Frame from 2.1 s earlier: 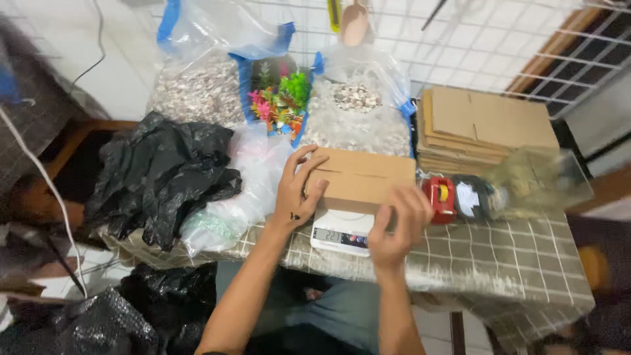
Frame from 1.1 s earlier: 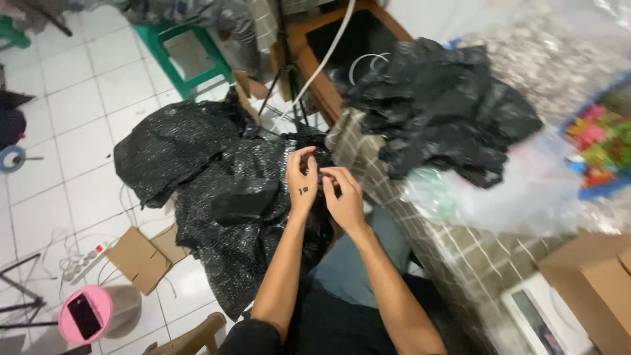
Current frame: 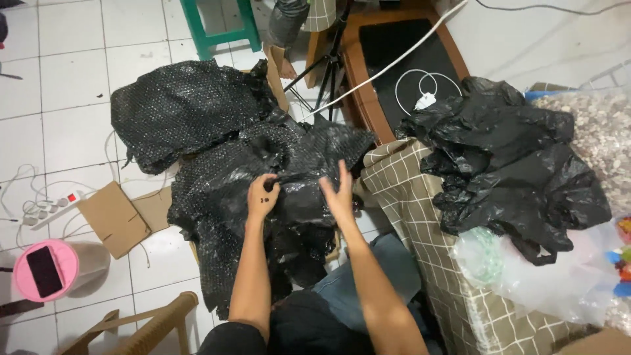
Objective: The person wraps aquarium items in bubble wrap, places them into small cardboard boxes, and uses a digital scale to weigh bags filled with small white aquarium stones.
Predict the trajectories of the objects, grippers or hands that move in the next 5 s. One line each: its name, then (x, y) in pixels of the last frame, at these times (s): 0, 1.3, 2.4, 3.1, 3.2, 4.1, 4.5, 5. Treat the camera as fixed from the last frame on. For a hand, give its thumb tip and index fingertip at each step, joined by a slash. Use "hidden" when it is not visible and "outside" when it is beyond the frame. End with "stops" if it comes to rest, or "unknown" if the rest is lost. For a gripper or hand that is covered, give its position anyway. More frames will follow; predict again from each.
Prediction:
black bubble wrap sheet: (311, 168) (248, 155) (440, 252) (603, 257) (621, 268) outside outside outside
left hand: (278, 183)/(276, 176) (226, 146)/(217, 132) (326, 213)/(302, 200) (376, 266)/(383, 184) (366, 251)/(366, 200) (461, 307)/(481, 255) outside outside
right hand: (321, 178)/(341, 158) (283, 218)/(307, 178) (465, 229)/(542, 210) (514, 231)/(533, 212) (524, 235)/(548, 216) outside outside outside

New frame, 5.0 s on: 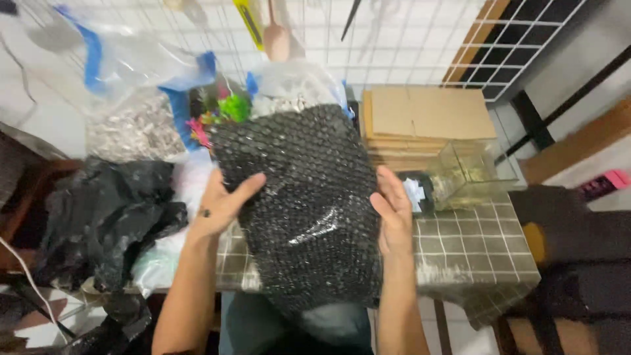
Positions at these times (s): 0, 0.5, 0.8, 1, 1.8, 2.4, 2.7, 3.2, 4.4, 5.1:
small cardboard box: hidden hidden hidden hidden hidden (378, 167) (404, 158) (375, 167) (315, 171) (309, 169)
black bubble wrap sheet: (308, 207) (286, 207) (292, 215) (297, 216) (295, 228) (275, 213) (287, 194) (288, 205) (276, 221) (276, 221)
left hand: (264, 176)/(262, 167) (250, 189)/(244, 163) (240, 189)/(248, 168) (236, 190)/(250, 175) (247, 198)/(259, 171) (229, 190)/(210, 157) (251, 151)/(234, 124) (256, 131)/(236, 102) (267, 173)/(271, 161) (265, 173)/(267, 173)
right hand: (369, 194)/(382, 168) (341, 176)/(348, 162) (370, 184)/(388, 170) (380, 183)/(395, 171) (353, 174)/(353, 173) (368, 164)/(390, 149) (423, 172)/(458, 155) (400, 183)/(431, 150) (306, 180)/(311, 184) (281, 177)/(288, 179)

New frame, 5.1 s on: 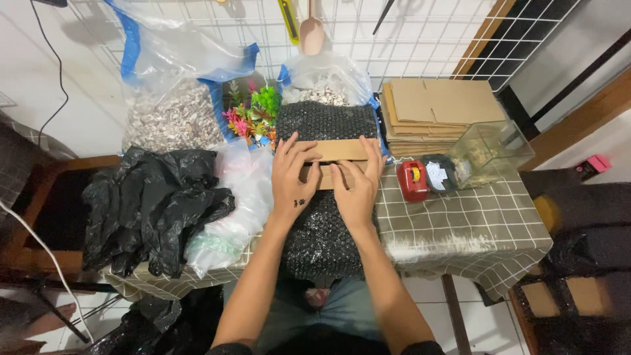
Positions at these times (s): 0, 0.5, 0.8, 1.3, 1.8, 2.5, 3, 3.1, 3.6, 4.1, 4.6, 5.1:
small cardboard box: (330, 163) (328, 167) (326, 166) (327, 165) (329, 167) (330, 168) (336, 167) (337, 167) (341, 170) (354, 164) (332, 163) (333, 166)
black bubble wrap sheet: (325, 204) (325, 204) (325, 204) (325, 204) (325, 204) (332, 169) (335, 168) (335, 168) (335, 168) (334, 167) (328, 164) (329, 165)
left hand: (316, 161)/(320, 160) (321, 169)/(322, 167) (323, 171)/(324, 166) (329, 193)/(318, 160) (334, 195)/(332, 151) (330, 201)/(338, 156) (338, 199)/(346, 152) (340, 199)/(348, 153) (274, 181)/(281, 163) (287, 149)/(281, 127) (342, 185)/(340, 153) (346, 192)/(335, 161)
right hand: (331, 163)/(337, 165) (329, 173)/(333, 176) (329, 175)/(335, 177) (325, 181)/(324, 164) (377, 142)/(377, 137) (358, 77)/(355, 65) (393, 128)/(401, 122) (368, 172)/(385, 131) (379, 157)/(385, 146) (396, 151)/(401, 138) (364, 153)/(375, 138) (346, 259)/(348, 235)

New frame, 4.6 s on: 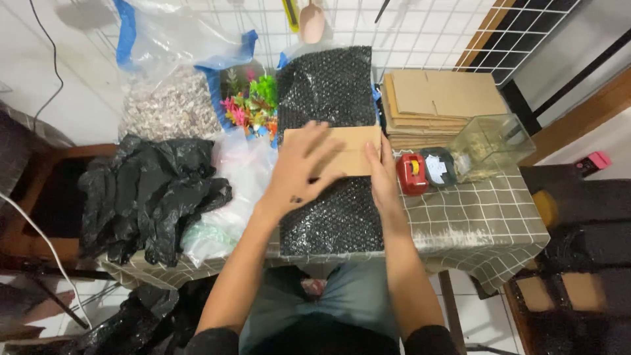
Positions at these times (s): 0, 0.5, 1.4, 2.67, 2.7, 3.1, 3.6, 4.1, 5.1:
small cardboard box: (333, 152) (334, 155) (337, 144) (319, 138) (319, 138) (319, 138) hidden hidden hidden
black bubble wrap sheet: (329, 153) (330, 154) (335, 117) (329, 111) (330, 111) (329, 116) (332, 116) (334, 115) (343, 124)
left hand: (343, 174)/(342, 141) (347, 182)/(337, 150) (328, 169)/(334, 158) (302, 179)/(300, 171) (295, 172)/(294, 168) (296, 155)/(270, 132) (339, 133)/(336, 134) (338, 130)/(337, 123) (339, 129)/(332, 133)
right hand: (366, 142)/(377, 128) (346, 249)/(348, 225) (363, 174)/(378, 161) (340, 129)/(362, 132) (341, 129)/(362, 132) (344, 127)/(364, 133) (364, 129)/(377, 124) (388, 116)/(381, 121) (382, 119)/(384, 115)

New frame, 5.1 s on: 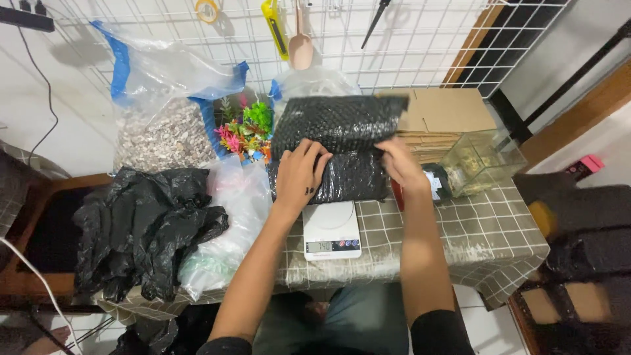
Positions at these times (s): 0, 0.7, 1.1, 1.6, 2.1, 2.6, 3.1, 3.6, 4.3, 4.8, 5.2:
black bubble wrap sheet: (335, 148) (346, 165) (345, 168) (339, 165) (337, 161) (334, 176) (333, 181) (332, 184) stops
left hand: (332, 153)/(325, 157) (325, 154)/(322, 160) (315, 158)/(317, 154) (318, 161)/(296, 127) (314, 162)/(285, 163) (288, 187)/(285, 191) (272, 192)/(289, 184) (274, 189)/(281, 202) (307, 213)/(291, 197) (301, 212)/(292, 195) (302, 215)/(296, 188)
right hand: (374, 139)/(375, 136) (368, 178)/(376, 163) (367, 170)/(376, 158) (364, 172)/(371, 155) (364, 172)/(374, 153) (366, 173)/(368, 154) (366, 184)/(366, 175) (365, 206)/(356, 197) (376, 205)/(355, 197) (360, 206)/(360, 199) (359, 206)/(362, 190)

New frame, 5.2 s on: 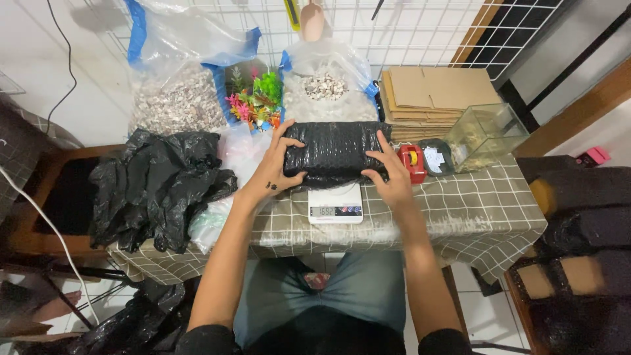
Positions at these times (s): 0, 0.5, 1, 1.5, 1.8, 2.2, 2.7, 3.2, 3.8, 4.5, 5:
black bubble wrap sheet: (335, 153) (335, 151) (332, 150) (331, 146) (327, 147) (312, 154) (299, 154) stops
left hand: (305, 175)/(301, 147) (307, 177)/(303, 142) (303, 153)/(293, 129) (301, 165)/(308, 149) (302, 159)/(300, 162) (287, 158)/(282, 164) (276, 163)/(266, 155) (386, 190)/(394, 176) (411, 182)/(423, 149) (415, 183)/(424, 157) (414, 182)/(423, 163)
right hand: (361, 170)/(364, 153) (366, 170)/(371, 149) (368, 149)/(378, 114) (356, 165)/(359, 143) (354, 156)/(366, 156) (339, 162)/(355, 138) (329, 166)/(336, 146) (435, 162)/(435, 157) (418, 163)/(424, 171) (424, 168)/(429, 178) (421, 176)/(423, 183)

